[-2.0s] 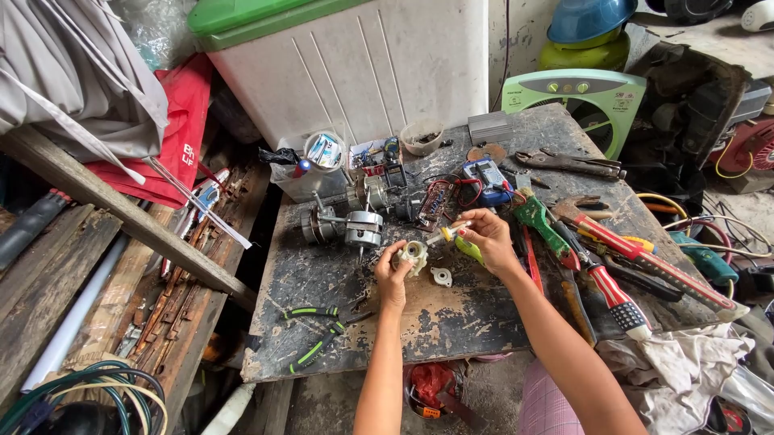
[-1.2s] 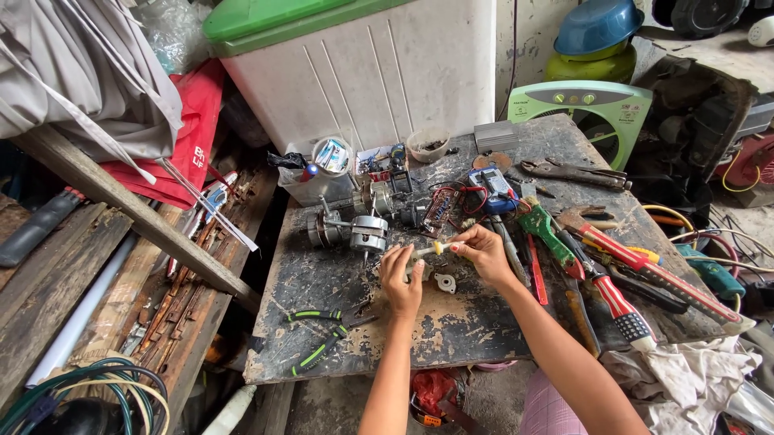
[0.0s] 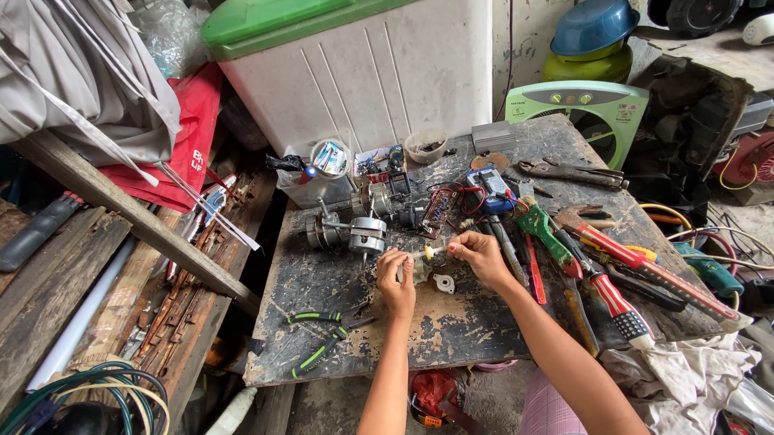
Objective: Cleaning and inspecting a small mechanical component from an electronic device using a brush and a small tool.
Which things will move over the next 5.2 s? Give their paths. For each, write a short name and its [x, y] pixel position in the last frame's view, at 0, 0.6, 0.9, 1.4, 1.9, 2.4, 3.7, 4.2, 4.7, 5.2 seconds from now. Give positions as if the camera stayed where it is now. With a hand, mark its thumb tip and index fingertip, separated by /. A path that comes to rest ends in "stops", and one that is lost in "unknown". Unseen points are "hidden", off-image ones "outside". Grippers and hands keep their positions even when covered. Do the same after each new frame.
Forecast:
white shaft with yellowish gear: [428, 253] [427, 254] [429, 254] [431, 256] [426, 253] [420, 257] [419, 260] [411, 258] stops
small red-handled brush: hidden hidden hidden hidden hidden hidden [482, 227] [455, 242] [452, 246] [452, 250]
left hand: [412, 256]/[411, 255] [411, 257]/[411, 254] [412, 257]/[413, 255] [413, 258]/[413, 256] [408, 257]/[410, 255] [405, 261]/[407, 259] [407, 268]/[405, 265] [398, 268]/[397, 267] stops
right hand: [447, 245]/[448, 246] [446, 246]/[447, 247] [444, 252]/[446, 247] [447, 253]/[447, 248] [457, 239]/[454, 238] [547, 256]/[563, 237] [502, 216]/[505, 218] [454, 236]/[459, 231] [459, 245]/[464, 237] [457, 250]/[459, 247]

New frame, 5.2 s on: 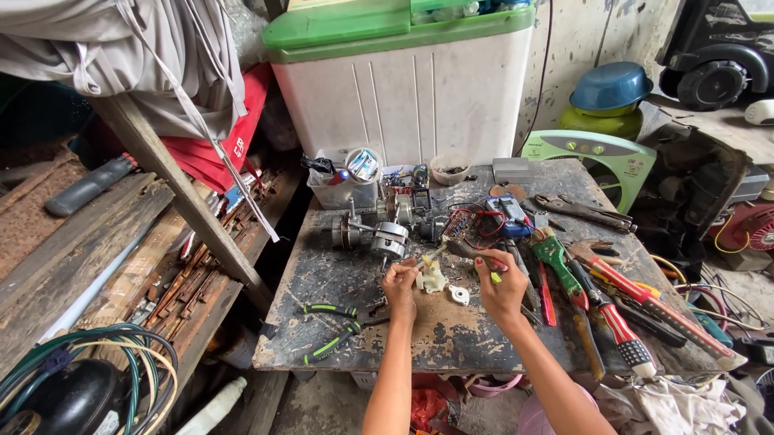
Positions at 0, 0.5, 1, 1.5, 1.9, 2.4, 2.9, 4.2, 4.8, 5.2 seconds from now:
small red-handled brush: [475, 255] [471, 255] [461, 265] [467, 257] [468, 261] [472, 254] [479, 254] [480, 263] [481, 274] [479, 288]
left hand: [418, 269]/[414, 270] [417, 263]/[417, 263] [415, 263]/[415, 263] [418, 266]/[417, 264] [426, 266]/[421, 262] [432, 271]/[426, 268] [434, 272]/[427, 268] [431, 267]/[426, 267] [430, 264]/[426, 264] [424, 267]/[421, 263]
right hand: [480, 256]/[483, 253] [474, 261]/[477, 255] [466, 266]/[469, 259] [469, 259]/[473, 253] [469, 265]/[474, 260] [480, 262]/[485, 257] [489, 259]/[492, 253] [487, 263]/[490, 259] [486, 289]/[481, 292] [549, 220]/[538, 211]

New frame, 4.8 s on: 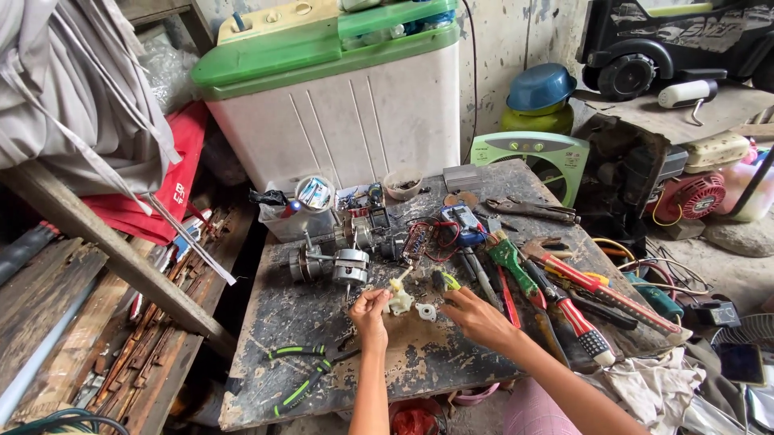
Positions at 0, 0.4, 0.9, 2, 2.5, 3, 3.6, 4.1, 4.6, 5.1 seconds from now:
blue multimeter with leads: [463, 224] [463, 224] [463, 224] [472, 219] [475, 229] [470, 226] [488, 127] [463, 140] [475, 182] [474, 182]
right hand: [450, 307]/[446, 310] [501, 228]/[489, 220] [504, 217]/[507, 222] [456, 208]/[470, 207] [442, 244]/[449, 204] [446, 219]/[456, 201] [478, 114]/[477, 108] [454, 149]/[450, 113] [463, 189]/[471, 169] [439, 200]/[442, 169]

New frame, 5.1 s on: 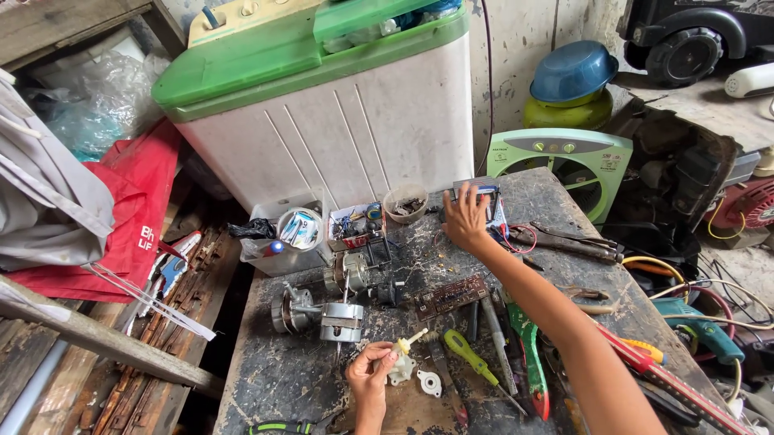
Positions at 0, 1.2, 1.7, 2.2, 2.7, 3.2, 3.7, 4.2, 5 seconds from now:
white shaft with yellowish gear: [403, 346] [405, 342] [404, 342] [405, 344] [404, 342] [404, 342] [403, 343] [407, 352] [427, 357]
brown circuit board: [452, 296] [436, 259] [447, 258] stops
small black motor: [385, 292] [385, 292] [385, 292] [388, 270] stops
left hand: [393, 354]/[394, 357] [396, 352]/[396, 352] [396, 350]/[395, 352] [397, 352]/[395, 353] [396, 351]/[395, 351] [396, 350]/[394, 351] [395, 355]/[394, 354] [397, 362]/[396, 363] [410, 374]/[389, 353]
right hand: [446, 224]/[449, 188] [440, 269]/[424, 247] [386, 302]/[379, 271] [402, 280]/[382, 258] [394, 273]/[387, 251] [426, 321]/[422, 326] [426, 337]/[427, 328] [422, 360]/[422, 333] [446, 346]/[444, 344]

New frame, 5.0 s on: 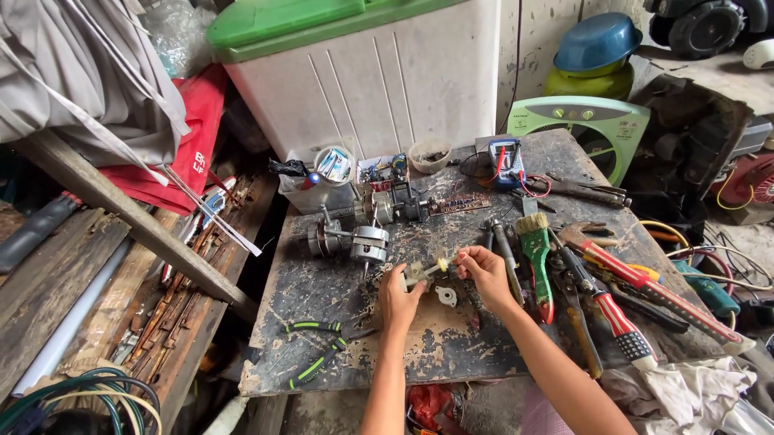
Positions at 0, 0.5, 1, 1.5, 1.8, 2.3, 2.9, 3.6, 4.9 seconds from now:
white plastic gearbox housing: [415, 277] [414, 267] [418, 273] [418, 273] [411, 274] [406, 271] [413, 270] [413, 270] [397, 275]
white shaft with yellowish gear: [443, 263] [443, 260] [439, 261] [439, 260] [441, 259] [444, 258] [441, 258] [442, 259] [454, 251]
left hand: [427, 283]/[409, 266] [420, 280]/[405, 258] [423, 285]/[409, 258] [422, 285]/[409, 259] [415, 283]/[408, 258] [409, 280]/[401, 258] [421, 277]/[402, 258] [421, 276]/[403, 257] [380, 273]/[394, 266]
right hand: [460, 254]/[458, 253] [464, 252]/[462, 249] [459, 257]/[459, 253] [458, 259]/[457, 254] [464, 253]/[463, 249] [467, 253]/[465, 249] [462, 253]/[461, 249] [462, 252]/[461, 248] [473, 243]/[469, 252]

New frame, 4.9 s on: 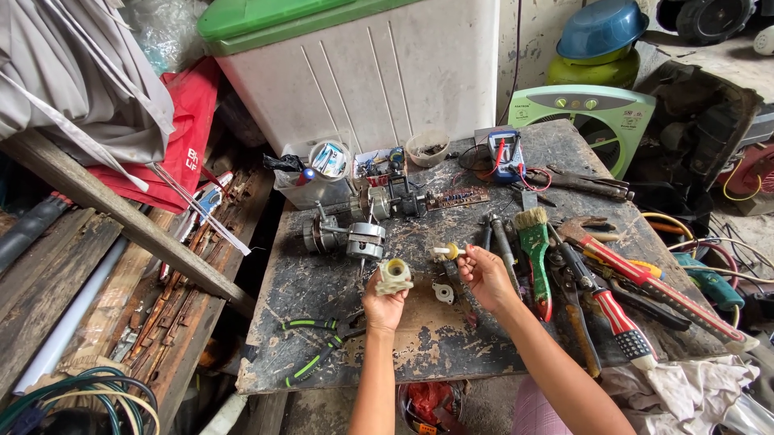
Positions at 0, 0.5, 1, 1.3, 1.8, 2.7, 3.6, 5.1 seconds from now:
white plastic gearbox housing: [393, 275] [403, 270] [408, 271] [411, 273] [417, 276] [412, 277] [411, 279] [402, 286]
white shaft with yellowish gear: [451, 251] [441, 264] [439, 262] [430, 262] [433, 268] [430, 266] [426, 270] hidden
left hand: [376, 274]/[389, 267] [406, 277]/[394, 258] [412, 283]/[396, 256] [415, 286]/[400, 258] [425, 288]/[412, 264] stops
right hand: [470, 243]/[466, 252] [461, 252]/[461, 254] [460, 254]/[460, 252] [446, 262]/[446, 256] [441, 267]/[443, 265] [446, 273]/[442, 259] [432, 267]/[431, 254] [462, 303]/[465, 294]

